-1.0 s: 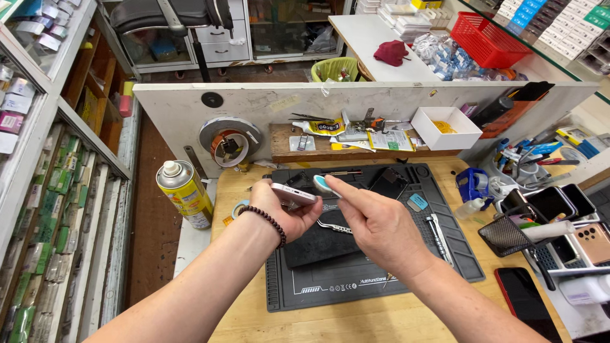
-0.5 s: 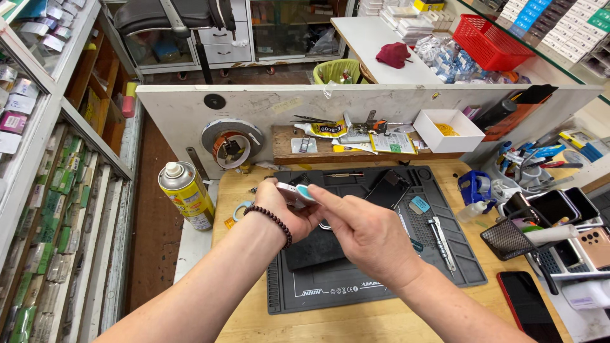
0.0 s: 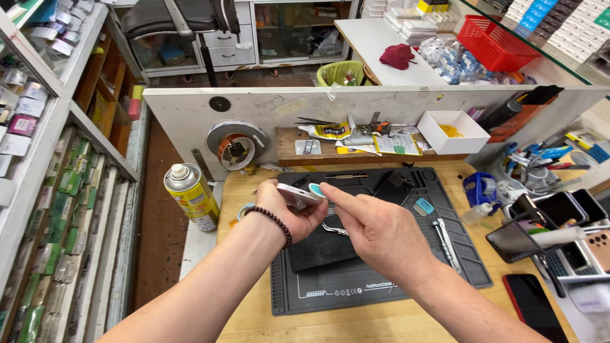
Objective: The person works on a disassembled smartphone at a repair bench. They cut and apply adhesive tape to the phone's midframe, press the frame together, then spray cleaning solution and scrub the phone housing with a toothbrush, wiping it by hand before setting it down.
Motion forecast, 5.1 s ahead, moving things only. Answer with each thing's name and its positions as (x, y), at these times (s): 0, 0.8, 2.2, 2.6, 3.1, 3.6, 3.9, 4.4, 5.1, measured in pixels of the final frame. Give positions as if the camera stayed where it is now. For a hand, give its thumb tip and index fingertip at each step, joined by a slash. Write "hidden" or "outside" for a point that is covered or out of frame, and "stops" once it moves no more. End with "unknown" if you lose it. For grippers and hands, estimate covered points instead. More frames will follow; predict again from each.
pale pink smartphone housing: (298, 194) (291, 194) (294, 186) (291, 186) (297, 181) (306, 186) (310, 187) (309, 189) (305, 190)
white and teal toothbrush: (319, 192) (306, 196) (312, 186) (308, 183) (319, 178) (323, 186) (330, 187) (329, 187) (325, 187)
left hand: (276, 182)/(308, 184) (273, 182)/(303, 184) (282, 181)/(303, 178) (281, 180)/(296, 173) (282, 179)/(305, 172) (274, 169)/(317, 178) (278, 166)/(321, 178) (279, 168)/(320, 180) (276, 172)/(315, 185)
right hand: (335, 215)/(319, 187) (325, 213)/(310, 185) (325, 205)/(315, 178) (318, 198)/(314, 169) (331, 195)/(322, 168) (334, 201)/(329, 177) (338, 203)/(334, 182) (336, 202)/(330, 181) (331, 204)/(324, 180)

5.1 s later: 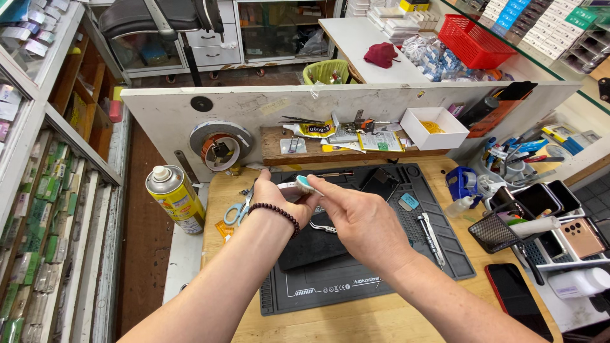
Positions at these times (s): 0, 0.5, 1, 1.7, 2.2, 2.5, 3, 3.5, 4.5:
pale pink smartphone housing: (291, 189) (288, 187) (287, 184) (289, 187) (291, 184) (295, 190) (296, 192) (301, 200) (304, 198)
white and teal toothbrush: (308, 185) (303, 185) (301, 183) (308, 185) (310, 180) (308, 185) (366, 191) (406, 243) (413, 256)
left hand: (261, 172)/(301, 184) (263, 168)/(300, 180) (261, 166)/(300, 180) (263, 170)/(299, 180) (263, 166)/(299, 175) (268, 169)/(302, 175) (266, 169)/(299, 181) (271, 174)/(303, 183) (276, 171)/(312, 184)
right hand: (314, 201)/(307, 178) (317, 202)/(310, 180) (316, 203)/(306, 179) (320, 203)/(313, 178) (327, 199)/(316, 170) (326, 204)/(317, 176) (376, 211)/(371, 186) (410, 237)/(409, 225) (416, 184)/(401, 183)

